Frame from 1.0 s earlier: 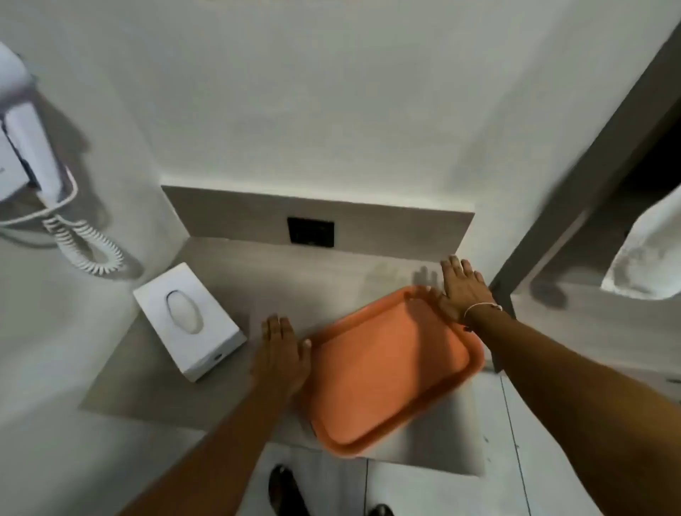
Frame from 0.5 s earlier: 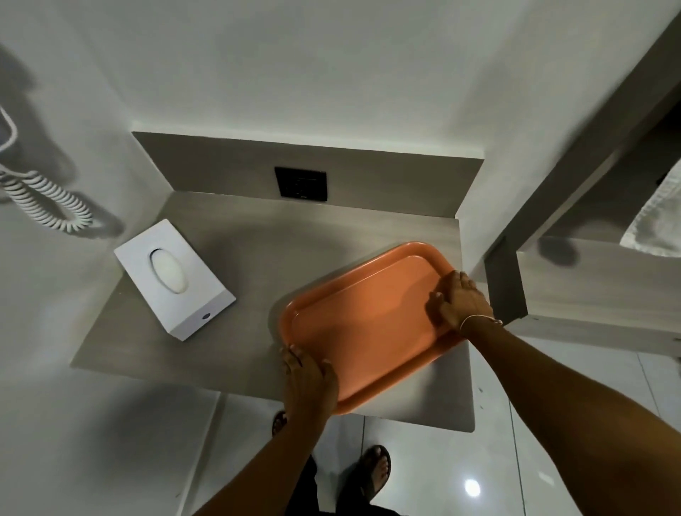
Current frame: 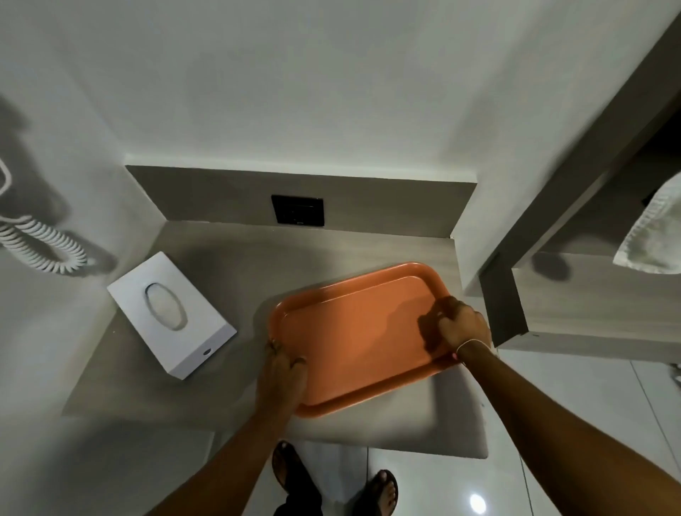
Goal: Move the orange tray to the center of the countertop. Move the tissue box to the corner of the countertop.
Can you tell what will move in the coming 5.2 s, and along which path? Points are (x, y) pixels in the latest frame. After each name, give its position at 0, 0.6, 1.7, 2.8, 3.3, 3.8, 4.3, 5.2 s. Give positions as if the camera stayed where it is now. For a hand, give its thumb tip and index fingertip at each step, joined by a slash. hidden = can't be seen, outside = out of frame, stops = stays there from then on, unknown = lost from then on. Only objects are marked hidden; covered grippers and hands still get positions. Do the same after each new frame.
orange plastic tray: (364, 338) (344, 281) (342, 278) (352, 274) stops
white tissue box: (171, 314) (171, 314) (171, 314) (178, 315) (180, 315) (180, 283) (181, 271) (174, 265)
left hand: (301, 360)/(285, 345) (272, 270)/(276, 265) (291, 346)/(280, 316) (153, 330)/(119, 319) (158, 328)/(126, 313) (145, 289)/(131, 268) (141, 265)/(139, 247) (151, 349)/(128, 336)
right hand: (441, 315)/(441, 311) (416, 294)/(418, 284) (362, 340)/(381, 312) (179, 305)/(176, 277) (185, 305)/(175, 277) (181, 285)/(183, 253) (170, 274)/(185, 248) (184, 333)/(171, 303)

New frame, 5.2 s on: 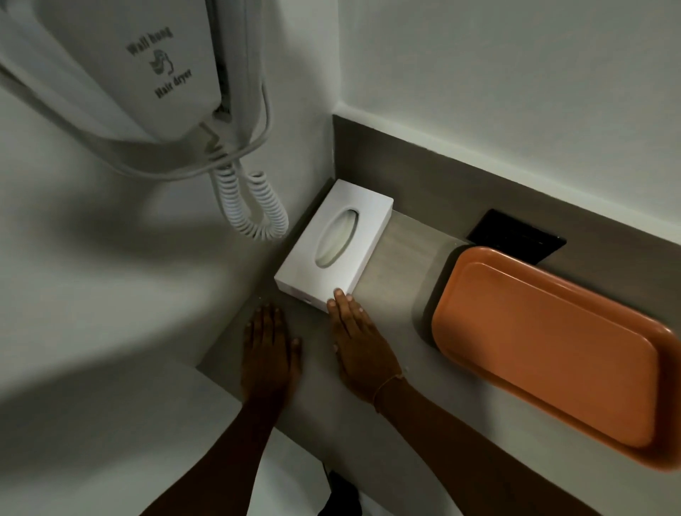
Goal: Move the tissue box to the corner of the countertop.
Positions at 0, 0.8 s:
white tissue box: (336, 244) (328, 230)
right hand: (337, 338)/(334, 299) (328, 323)/(322, 279)

